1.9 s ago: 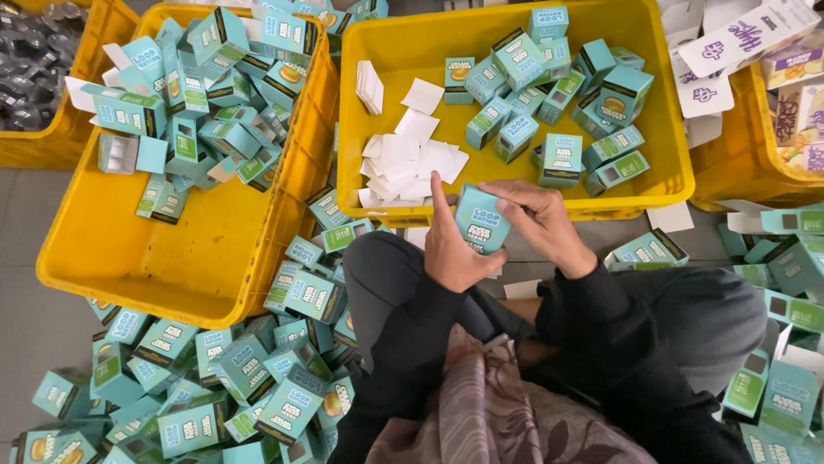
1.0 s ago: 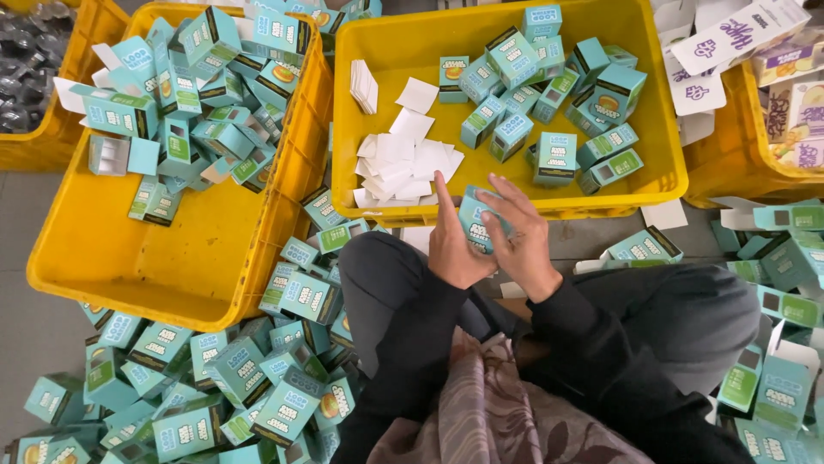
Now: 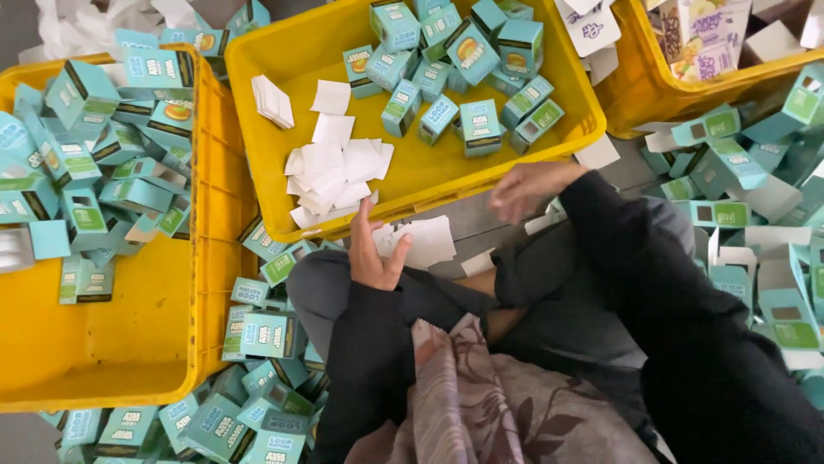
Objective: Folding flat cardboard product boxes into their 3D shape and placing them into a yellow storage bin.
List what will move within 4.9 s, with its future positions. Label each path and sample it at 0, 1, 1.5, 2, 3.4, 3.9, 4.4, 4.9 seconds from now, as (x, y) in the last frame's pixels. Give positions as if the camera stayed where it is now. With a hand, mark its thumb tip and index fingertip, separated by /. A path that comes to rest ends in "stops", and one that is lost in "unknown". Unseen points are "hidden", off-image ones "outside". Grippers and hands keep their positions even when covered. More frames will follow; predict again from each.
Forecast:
teal product box: (569, 205) (582, 197) (690, 69) (302, 214) (219, 202) (228, 205) (272, 220) (300, 249)
white cardboard insert: hidden hidden hidden hidden (370, 150) (370, 153) (400, 140) (371, 195)
left hand: (410, 234)/(366, 198) (407, 233)/(389, 211) (419, 232)/(402, 209) (387, 205)/(333, 187) (317, 212)/(263, 225) (318, 213)/(266, 226) (369, 207)/(320, 194) (378, 213)/(338, 198)
right hand: (499, 197)/(493, 201) (607, 179)/(610, 183) (707, 122)/(711, 62) (422, 224)/(423, 185) (382, 162)/(387, 161) (379, 165)/(383, 150) (409, 164)/(403, 125) (393, 212)/(369, 199)

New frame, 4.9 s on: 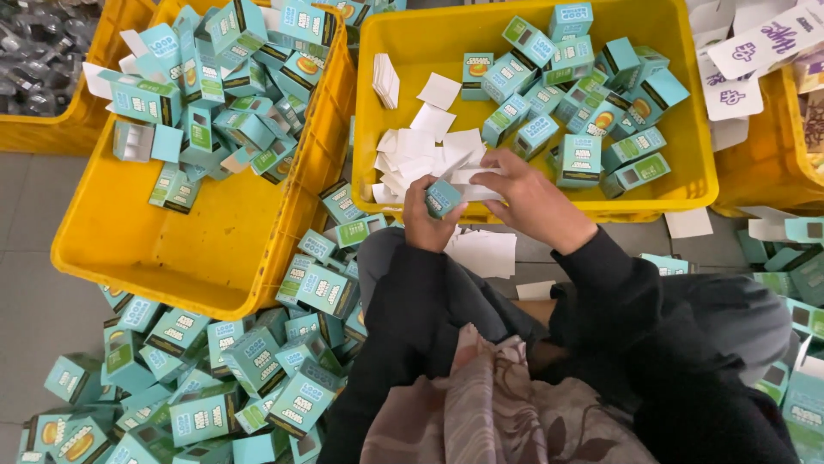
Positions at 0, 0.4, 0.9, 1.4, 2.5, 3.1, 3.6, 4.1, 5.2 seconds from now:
teal product box: (447, 195) (445, 196) (443, 191) (444, 195) (520, 248) (513, 248) (518, 242) (519, 244) (516, 256)
left hand: (467, 206)/(437, 181) (452, 204)/(433, 185) (450, 195)/(430, 193) (452, 197)/(425, 196) (518, 243)/(499, 207) (507, 240)/(482, 202) (550, 275)/(486, 191) (552, 277)/(497, 192) (544, 271)/(500, 209)
right hand: (491, 205)/(475, 186) (463, 199)/(456, 162) (459, 192)/(453, 196) (449, 204)/(450, 203) (538, 239)/(534, 205) (532, 238)/(540, 206) (520, 236)/(527, 218) (534, 222)/(524, 213) (525, 259)/(513, 229)

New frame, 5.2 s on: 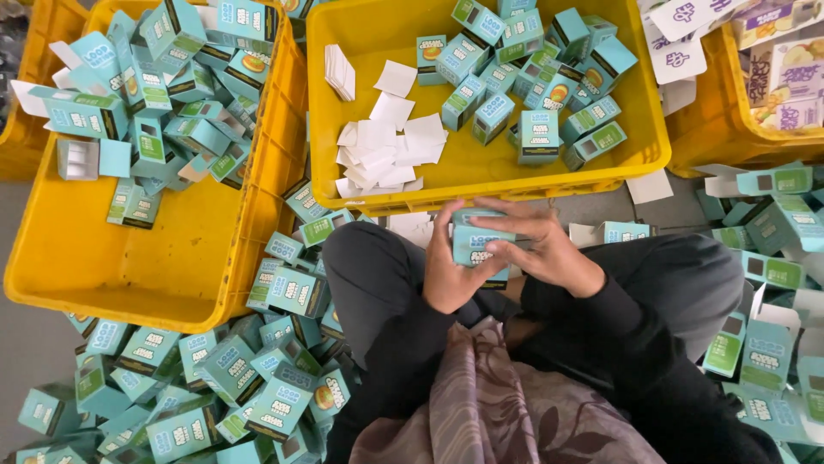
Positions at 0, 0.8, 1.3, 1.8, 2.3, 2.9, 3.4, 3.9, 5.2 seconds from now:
teal product box: (482, 242) (518, 121) (520, 101) stops
teal product box: (771, 180) (771, 180) (771, 180) outside (737, 162) (374, 208) (358, 217) (358, 214) (331, 180)
white cardboard insert: (649, 187) (649, 187) (649, 187) (649, 187) (649, 187) (649, 187) (654, 194) (720, 193) (435, 101)
left hand: (507, 257)/(459, 198) (466, 223)/(408, 186) (462, 227)/(442, 199) (462, 235)/(452, 213) (535, 247)/(518, 202) (394, 227)/(361, 210) (388, 228)/(350, 216) (393, 225)/(359, 211) (414, 187)/(386, 165)
right hand: (487, 246)/(471, 217) (545, 111)/(557, 98) (700, 157)/(704, 152) (748, 185)/(805, 170) (703, 184)/(702, 197) (671, 169)/(666, 185) (656, 195)/(681, 189) (748, 174)/(761, 179) (478, 131)/(473, 87)

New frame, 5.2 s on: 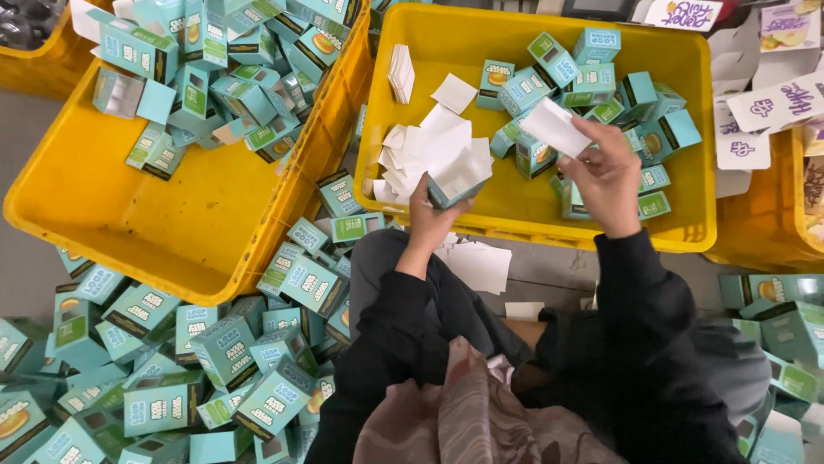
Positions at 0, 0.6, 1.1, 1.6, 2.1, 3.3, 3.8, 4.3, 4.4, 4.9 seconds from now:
teal product box: (456, 180) (463, 190) (462, 183) (465, 184) (467, 185) (501, 213) (498, 229) (494, 210) (493, 208) (500, 207)
white cardboard insert: (555, 128) (479, 175) hidden hidden hidden hidden hidden hidden hidden hidden
left hand: (473, 201)/(447, 172) (472, 206)/(459, 167) (465, 198)/(450, 166) (471, 196)/(453, 168) (472, 193)/(456, 168) (499, 211)/(473, 168) (494, 218)/(489, 197) (517, 234)/(469, 170) stops
right hand: (560, 163)/(570, 121) (484, 203)/(467, 181) (472, 190)/(449, 191) (471, 188)/(453, 193) (465, 191)/(468, 194) (511, 204)/(519, 173) (507, 206)/(519, 204) (498, 199)/(512, 182) (496, 203)/(505, 192) (504, 188)/(500, 177)

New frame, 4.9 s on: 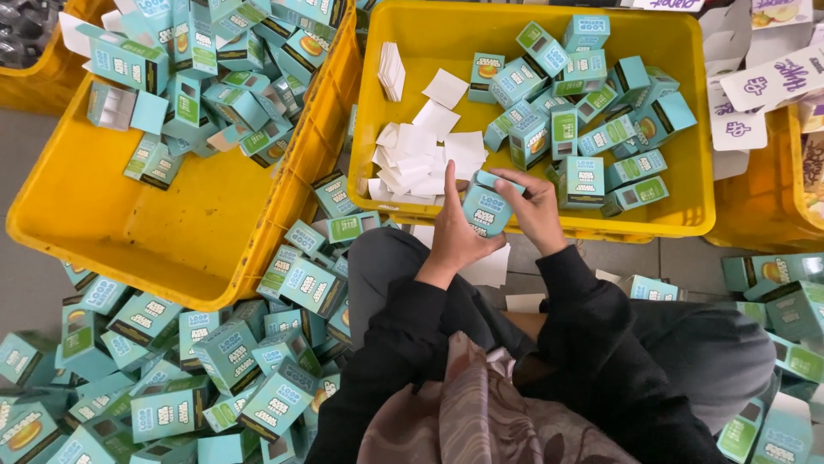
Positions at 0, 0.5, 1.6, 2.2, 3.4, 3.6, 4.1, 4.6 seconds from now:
teal product box: (488, 204) (486, 205) (485, 212) (480, 213) (563, 97) stops
teal product box: (650, 289) (650, 289) (650, 289) (650, 289) hidden hidden (637, 273) (508, 220)
left hand: (506, 230)/(454, 164) (506, 229)/(451, 163) (505, 233)/(450, 168) (502, 232)/(444, 168) (436, 181)/(436, 173) (434, 181)/(435, 174) (461, 188)/(452, 177) (524, 241)/(499, 205)
right hand: (494, 184)/(489, 173) (496, 188)/(490, 176) (476, 215)/(470, 178) (470, 220)/(461, 184) (600, 283)/(601, 267) (598, 285)/(601, 275) (638, 245)/(644, 247) (559, 210)/(549, 200)

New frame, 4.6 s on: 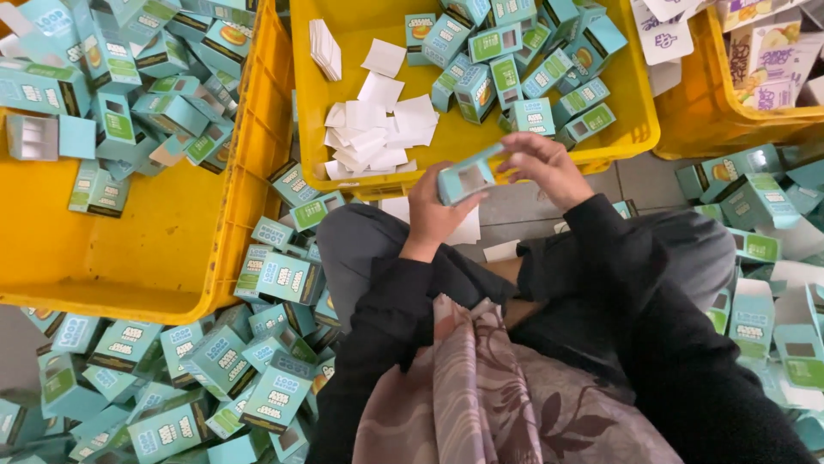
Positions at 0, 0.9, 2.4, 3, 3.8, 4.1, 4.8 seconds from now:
teal product box: (466, 178) (425, 173) (431, 165) (446, 161) (455, 176) (450, 174) (454, 180)
white cardboard insert: (501, 251) (501, 251) (488, 236) (537, 152) (520, 167) (514, 170) (441, 234)
left hand: (487, 196)/(456, 165) (464, 181)/(422, 161) (466, 179)/(422, 156) (474, 181)/(432, 158) (475, 190)/(439, 168) stops
right hand: (515, 159)/(504, 151) (501, 242)/(499, 238) (498, 248)/(486, 220) (531, 192)/(504, 161) (548, 157)/(487, 157) (535, 170)/(490, 166) (447, 269)/(446, 186)

